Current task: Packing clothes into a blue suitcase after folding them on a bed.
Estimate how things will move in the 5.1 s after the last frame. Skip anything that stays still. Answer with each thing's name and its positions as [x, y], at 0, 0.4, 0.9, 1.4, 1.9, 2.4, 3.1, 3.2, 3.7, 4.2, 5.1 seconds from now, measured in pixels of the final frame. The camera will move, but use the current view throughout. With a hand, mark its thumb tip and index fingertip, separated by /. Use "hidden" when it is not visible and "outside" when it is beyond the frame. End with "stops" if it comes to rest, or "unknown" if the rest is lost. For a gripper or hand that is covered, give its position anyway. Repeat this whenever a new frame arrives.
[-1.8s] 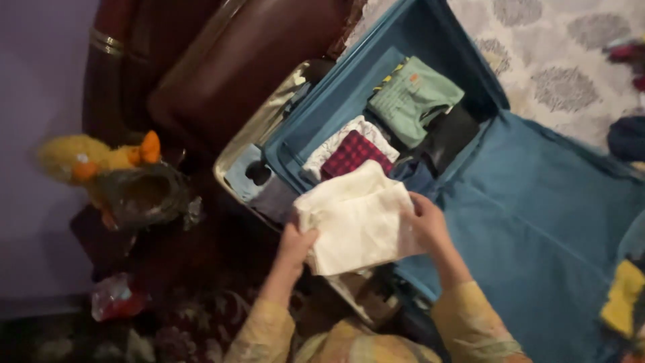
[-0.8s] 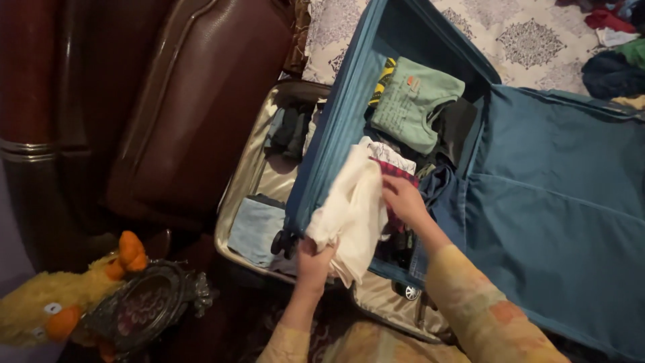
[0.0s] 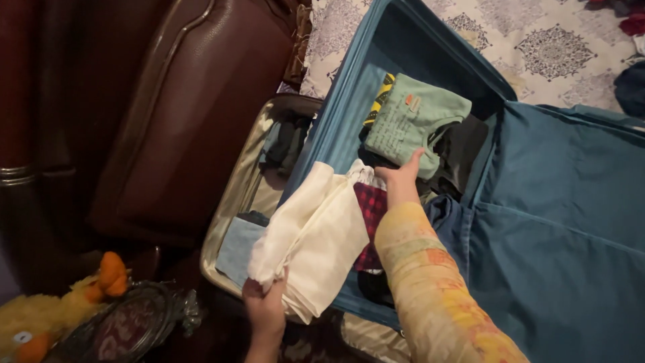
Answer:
folded cream-white garment: [314, 238] [312, 232] [312, 233] [312, 226] [283, 222] stops
folded clothes stack with green shirt on top: [415, 123] [418, 117] [426, 113] [450, 107] [371, 228] [393, 207] [376, 231] [380, 232] [367, 238] [371, 202] [375, 198]
left hand: [285, 273]/[278, 261] [284, 273]/[278, 262] [291, 273]/[282, 259] [287, 265]/[278, 249] [265, 257]/[252, 245] [268, 255]/[255, 242] [268, 254]/[261, 243] [268, 254]/[261, 243] [267, 256]/[260, 245] [270, 255]/[260, 244] [267, 254]/[253, 240]
right hand: [423, 146]/[393, 142] [412, 137]/[394, 140] [413, 134]/[402, 127] [437, 135]/[430, 127] [364, 255]/[358, 249] [391, 238]/[380, 231] [372, 258]/[363, 252] [368, 256]/[358, 249] [347, 279]/[358, 262] [350, 240]/[358, 200] [350, 239]/[333, 226]

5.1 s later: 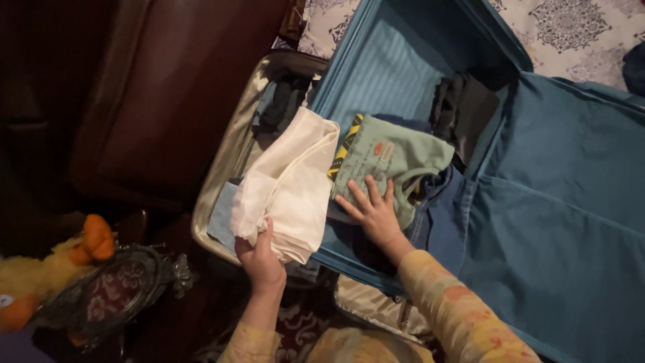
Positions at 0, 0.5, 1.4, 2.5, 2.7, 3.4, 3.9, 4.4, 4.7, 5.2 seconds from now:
folded cream-white garment: [289, 188] [290, 184] [291, 185] [296, 183] [295, 183] [296, 178] [337, 144] [340, 152] [330, 148] [315, 143]
folded clothes stack with green shirt on top: [389, 167] [433, 82] [449, 83] [454, 68] [442, 86] [425, 79] stops
folded red plaid and white patterned clothes stack: hidden [369, 121] [388, 110] [375, 110] stops
left hand: [269, 222]/[253, 207] [265, 217]/[252, 203] [266, 219]/[254, 205] [274, 218]/[265, 206] [272, 223]/[264, 208] [274, 206]/[263, 190] [317, 176]/[312, 160] [345, 203]/[334, 192] [339, 188]/[315, 200] [509, 285]/[491, 253]
right hand: [354, 209]/[337, 195] [375, 128]/[376, 97] [388, 145]/[389, 138] [435, 101]/[443, 81] [409, 122]/[409, 95] [377, 178]/[385, 162] [430, 242]/[426, 231] [399, 209]/[396, 202] [382, 218]/[378, 209] [528, 292]/[522, 281]

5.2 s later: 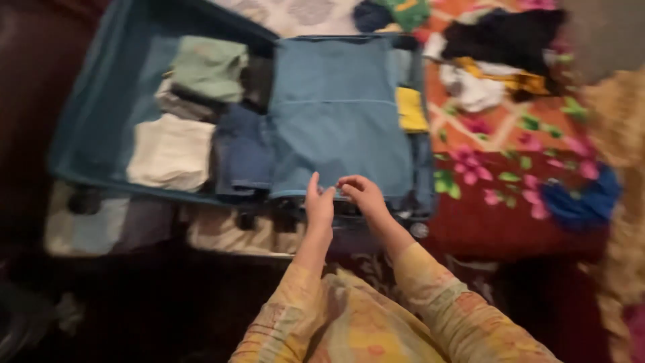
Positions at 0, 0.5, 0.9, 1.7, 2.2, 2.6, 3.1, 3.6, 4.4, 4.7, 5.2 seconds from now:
yellow long-sleeved shirt: [499, 77] [499, 77] [499, 77] [531, 93] [584, 153] outside outside [553, 168] [540, 155] [567, 137] [640, 155]
bunch of black, navy and white clothes: [496, 42] [496, 42] [496, 42] [496, 42] [496, 42] [496, 42] [496, 42] [496, 42] [496, 57] [488, 57] [488, 57]
left hand: [333, 189]/[317, 175] [453, 187]/[443, 174] [516, 171]/[505, 163] [509, 166]/[503, 168] [532, 140]/[544, 141] outside [601, 62]/[594, 70] [531, 144]/[532, 142] [532, 170]/[520, 170] [585, 128]/[567, 120] outside
right hand: [345, 186]/[341, 182] [484, 188]/[478, 183] [544, 136]/[542, 131] [537, 133]/[531, 136] outside outside outside [606, 161]/[604, 156] [533, 53]/[534, 56] [608, 120]/[572, 104] outside

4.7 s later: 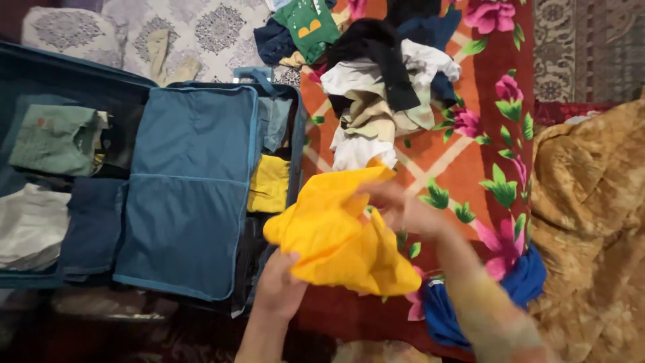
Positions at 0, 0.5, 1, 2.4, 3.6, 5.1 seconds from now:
yellow long-sleeved shirt: [341, 234] [368, 289] [389, 330] [401, 307] [382, 242] [370, 236]
left hand: [295, 252]/[310, 227] [312, 289]/[296, 265] [271, 312]/[290, 296] [297, 316]/[303, 277] [308, 304]/[301, 299] [327, 305]/[320, 300]
right hand: [373, 225]/[362, 190] [399, 300]/[371, 273] [469, 359]/[438, 325] outside/[496, 360] [379, 305]/[380, 294] [441, 254]/[441, 255]

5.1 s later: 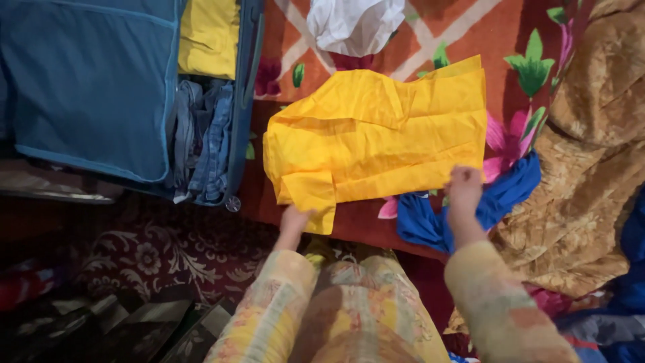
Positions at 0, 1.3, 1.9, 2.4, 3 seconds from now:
yellow long-sleeved shirt: [375, 136] [390, 137] [389, 121] [398, 124] [379, 168]
left hand: [314, 210]/[306, 204] [291, 207]/[293, 205] [318, 145]/[302, 110] [298, 126]/[302, 114] [295, 190]/[294, 186]
right hand: [458, 167]/[456, 168] [393, 171]/[397, 157] [451, 105]/[454, 90] [479, 100]/[479, 95] [356, 227]/[351, 191]

